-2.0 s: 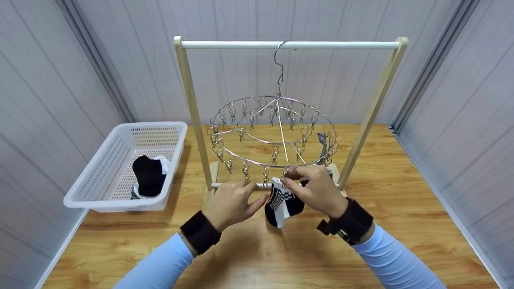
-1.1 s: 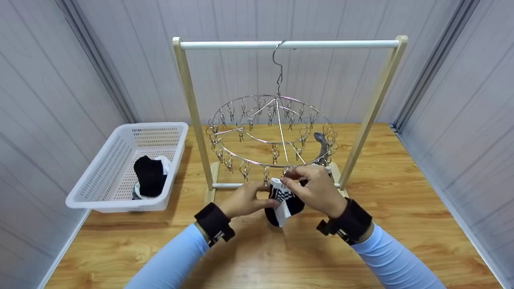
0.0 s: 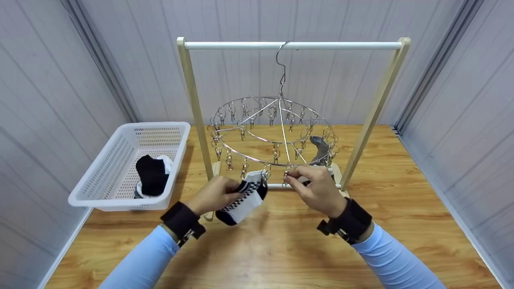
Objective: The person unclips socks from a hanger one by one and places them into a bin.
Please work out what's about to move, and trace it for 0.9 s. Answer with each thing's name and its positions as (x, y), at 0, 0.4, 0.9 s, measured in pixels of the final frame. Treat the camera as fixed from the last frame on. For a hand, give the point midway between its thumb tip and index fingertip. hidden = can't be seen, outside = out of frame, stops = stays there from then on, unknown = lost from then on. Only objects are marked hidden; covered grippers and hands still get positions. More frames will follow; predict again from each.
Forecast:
black and white checkered sock: (243, 199) (214, 194) (181, 180)
left hand: (239, 197) (212, 188) (179, 174)

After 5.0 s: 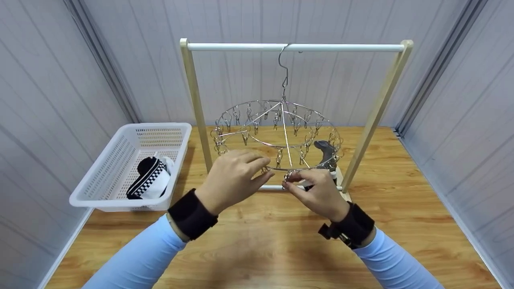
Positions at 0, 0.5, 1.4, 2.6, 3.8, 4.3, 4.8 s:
round metal clip hanger: (278, 137) (278, 137) (276, 134) (284, 134) (286, 135) stops
left hand: (269, 165) (263, 168) (251, 166) (236, 151) (252, 154) stops
right hand: (282, 181) (280, 183) (321, 157) (332, 148) (319, 159) (305, 178) (287, 181)

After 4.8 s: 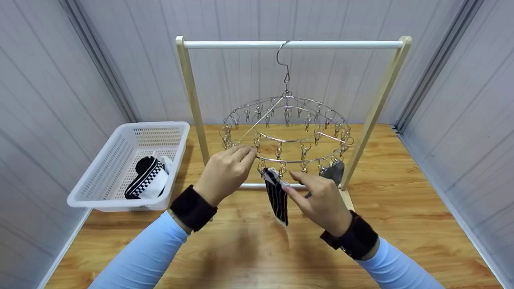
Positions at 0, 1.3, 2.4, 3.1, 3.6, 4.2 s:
black sock with white stripes: (276, 197) (276, 197) (283, 200) (277, 201) (262, 204) (227, 201)
left hand: (251, 150) (247, 151) (274, 186) (271, 189) (257, 195) (226, 189)
right hand: (286, 179) (277, 176) (278, 173) (279, 172) (282, 172) (287, 169)

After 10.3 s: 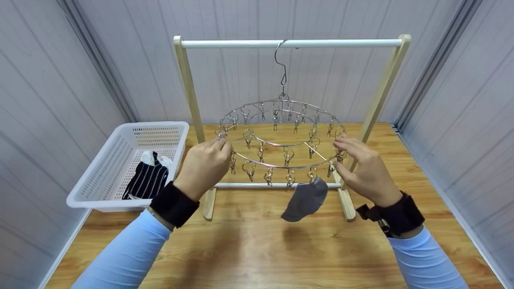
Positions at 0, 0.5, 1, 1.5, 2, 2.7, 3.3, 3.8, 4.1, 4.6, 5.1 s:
left hand: (221, 147) (217, 138) (221, 131) (265, 165) (262, 166) (262, 162) (264, 160) (265, 159) (266, 158) (262, 171) (262, 191)
right hand: (332, 151) (322, 161) (318, 162) (317, 162) (318, 162) (309, 170) (285, 173) stops

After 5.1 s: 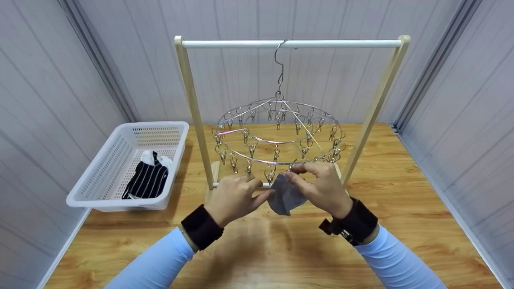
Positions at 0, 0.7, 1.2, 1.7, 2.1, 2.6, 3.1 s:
gray sock: (285, 195) (287, 193) (283, 194) (267, 203) (238, 197) (202, 183) (172, 166)
left hand: (262, 191) (281, 191) (273, 192) (261, 197) (238, 188) (200, 175) (170, 155)

